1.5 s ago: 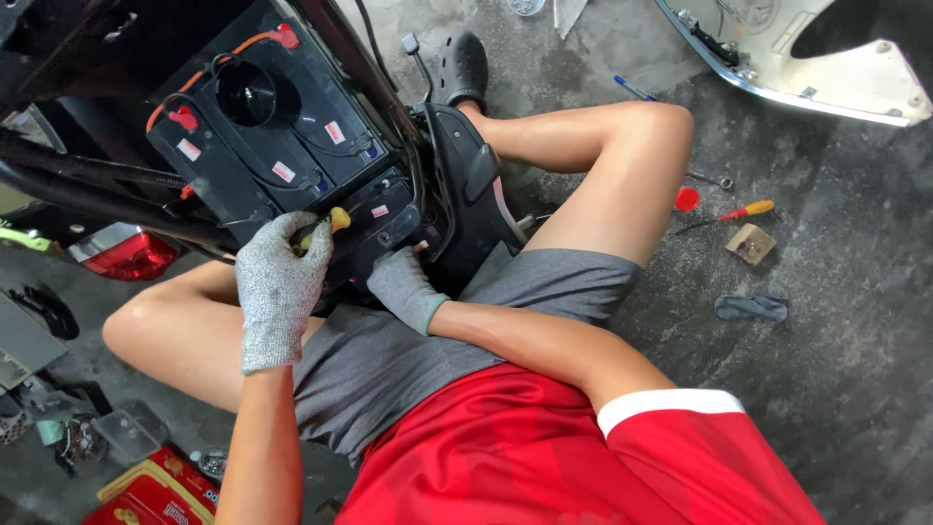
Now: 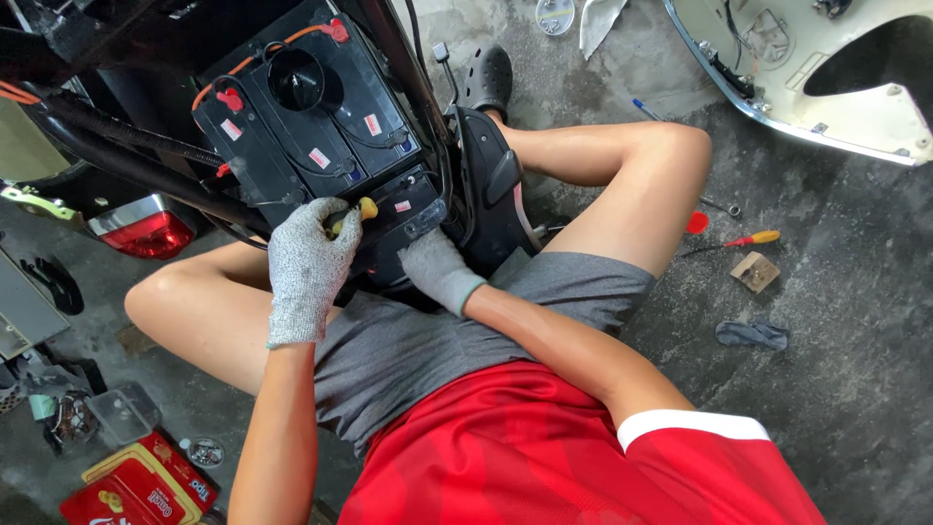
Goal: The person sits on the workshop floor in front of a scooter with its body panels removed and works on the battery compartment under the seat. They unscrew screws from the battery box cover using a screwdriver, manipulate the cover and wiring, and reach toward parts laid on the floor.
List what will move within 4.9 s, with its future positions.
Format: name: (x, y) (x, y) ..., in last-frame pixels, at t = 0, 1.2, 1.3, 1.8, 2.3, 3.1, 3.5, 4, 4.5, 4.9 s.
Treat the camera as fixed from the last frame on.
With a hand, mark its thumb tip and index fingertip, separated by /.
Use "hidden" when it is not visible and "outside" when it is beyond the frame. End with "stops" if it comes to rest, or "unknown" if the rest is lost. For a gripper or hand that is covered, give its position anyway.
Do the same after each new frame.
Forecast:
yellow and black handled screwdriver: (364, 209) (369, 211) (369, 210) (370, 208) (388, 205) (391, 193) (393, 194) (384, 193) stops
left hand: (359, 215)/(344, 210) (364, 216)/(347, 207) (364, 216)/(347, 208) (364, 215)/(349, 207) (391, 226)/(385, 205) (398, 200)/(368, 202) (399, 200)/(364, 211) (393, 198)/(362, 206) (389, 196)/(365, 205) (385, 194)/(368, 208)
right hand: (406, 262)/(414, 259) (408, 263)/(422, 257) (412, 264)/(421, 258) (409, 263)/(422, 258) (412, 262)/(420, 255) (405, 258)/(411, 253) (405, 249)/(402, 240) (420, 184)/(428, 199) (439, 188)/(430, 161) (439, 192)/(412, 167)

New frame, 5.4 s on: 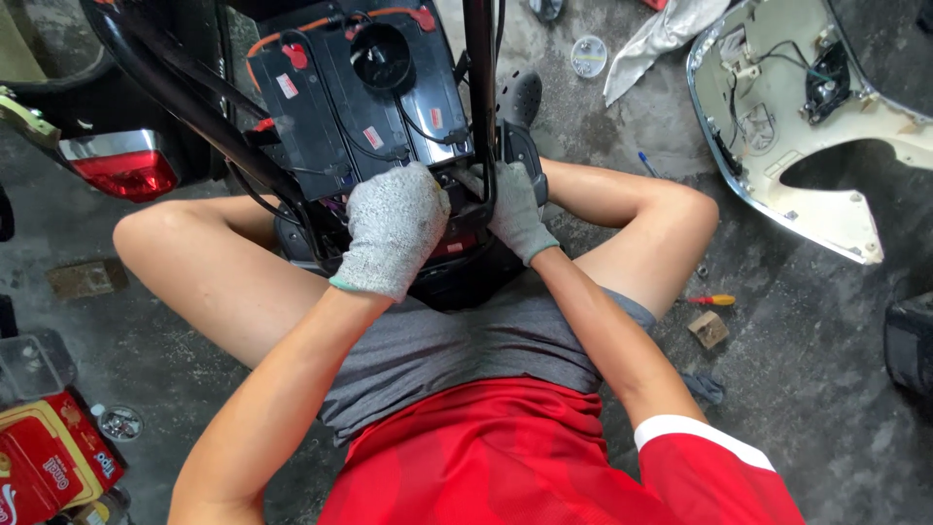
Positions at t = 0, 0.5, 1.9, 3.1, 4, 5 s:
yellow and black handled screwdriver: (440, 191) hidden hidden (446, 196) (409, 207) (383, 348)
left hand: (442, 191)/(422, 201) (441, 192)/(424, 202) (439, 188)/(437, 210) (433, 213)/(427, 214) (392, 246)/(370, 230) (371, 397)/(406, 367)
right hand: (473, 193)/(452, 167) (471, 186)/(456, 166) (467, 192)/(475, 180) (482, 207)/(474, 187) (481, 207)/(463, 187) (453, 184)/(467, 177)

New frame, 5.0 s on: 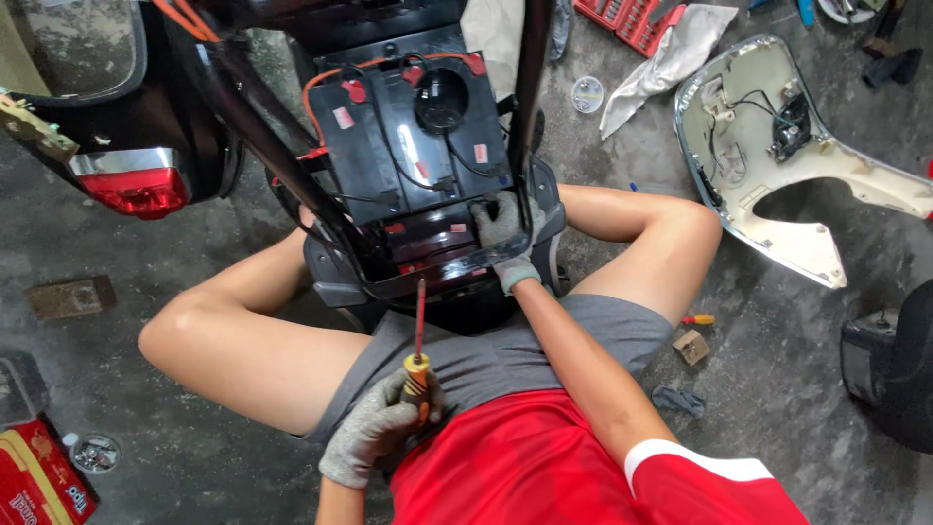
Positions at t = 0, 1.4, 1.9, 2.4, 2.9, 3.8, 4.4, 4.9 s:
yellow and black handled screwdriver: (417, 362) (412, 365) (405, 358) (345, 371) (412, 312) (424, 329) stops
left hand: (411, 410)/(435, 382) (404, 414)/(429, 394) (396, 404)/(423, 380) (395, 410)/(388, 399) (398, 316)/(403, 297) (414, 337)/(408, 326) (418, 342)/(416, 325) (414, 337)/(413, 299)
right hand: (473, 206)/(486, 200) (484, 235)/(488, 202) (485, 235)/(479, 190) (482, 261)/(483, 220) (485, 294)/(489, 255) (454, 307)/(455, 275) (426, 294)/(427, 266) (425, 289)/(430, 272)

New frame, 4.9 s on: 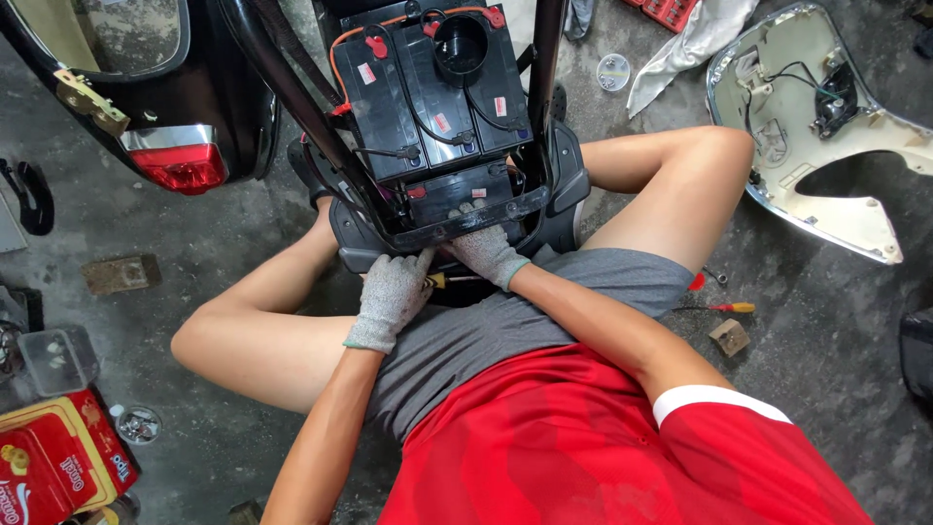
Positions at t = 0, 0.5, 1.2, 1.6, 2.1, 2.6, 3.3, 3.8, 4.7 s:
left hand: (429, 290)/(427, 251) (427, 284)/(423, 248) (427, 279)/(421, 257) (424, 281)/(420, 257) (421, 269)/(421, 260) (425, 268)/(421, 267) (426, 263)/(423, 258) (417, 263)/(415, 240) (418, 265)/(419, 249)
right hand: (440, 246)/(445, 229) (451, 244)/(452, 228) (459, 247)/(451, 229) (516, 265)/(509, 245) (573, 226)/(576, 221) (469, 49)/(466, 32) (456, 48)/(474, 26) (440, 41)/(446, 9) (488, 276)/(495, 268)

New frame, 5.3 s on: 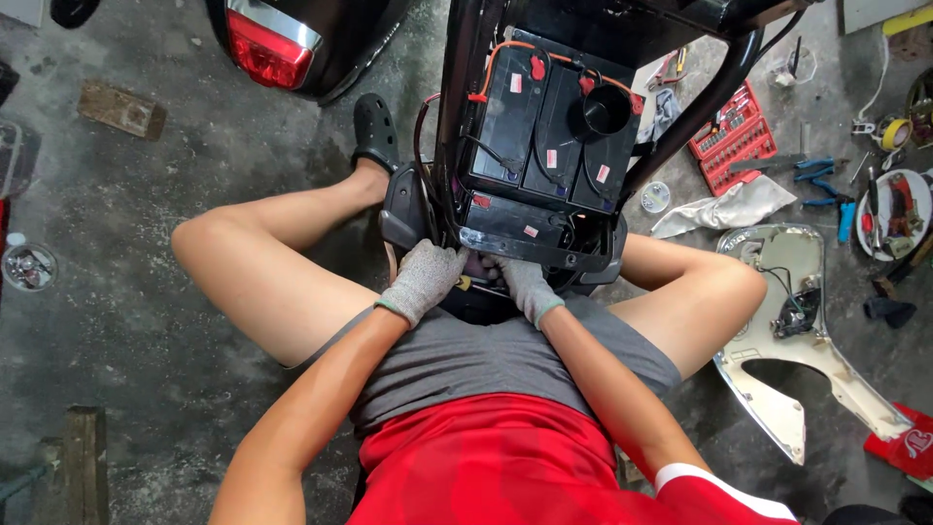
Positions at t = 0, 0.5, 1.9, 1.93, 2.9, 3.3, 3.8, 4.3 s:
right hand: (485, 251)/(483, 255) (482, 248)/(481, 257) (483, 255)/(484, 234) (483, 255)/(486, 232) (481, 259)/(482, 237) (485, 259)/(482, 238) (489, 254)/(478, 244) (478, 258)/(483, 236)

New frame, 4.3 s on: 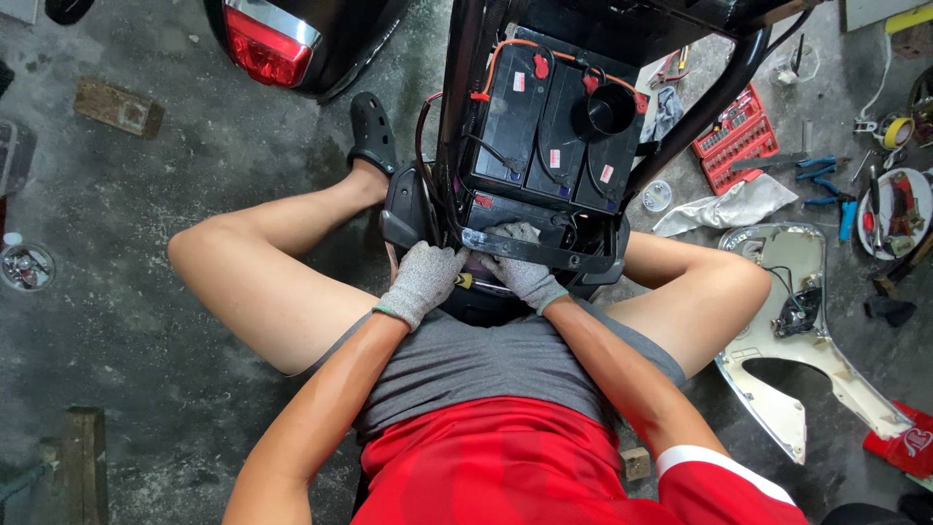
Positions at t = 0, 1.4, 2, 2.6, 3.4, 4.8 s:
right hand: (479, 258)/(485, 235) (477, 255)/(484, 236) (512, 251)/(518, 240) (517, 249)/(510, 242) (482, 245)/(493, 235) (485, 246)/(496, 235)

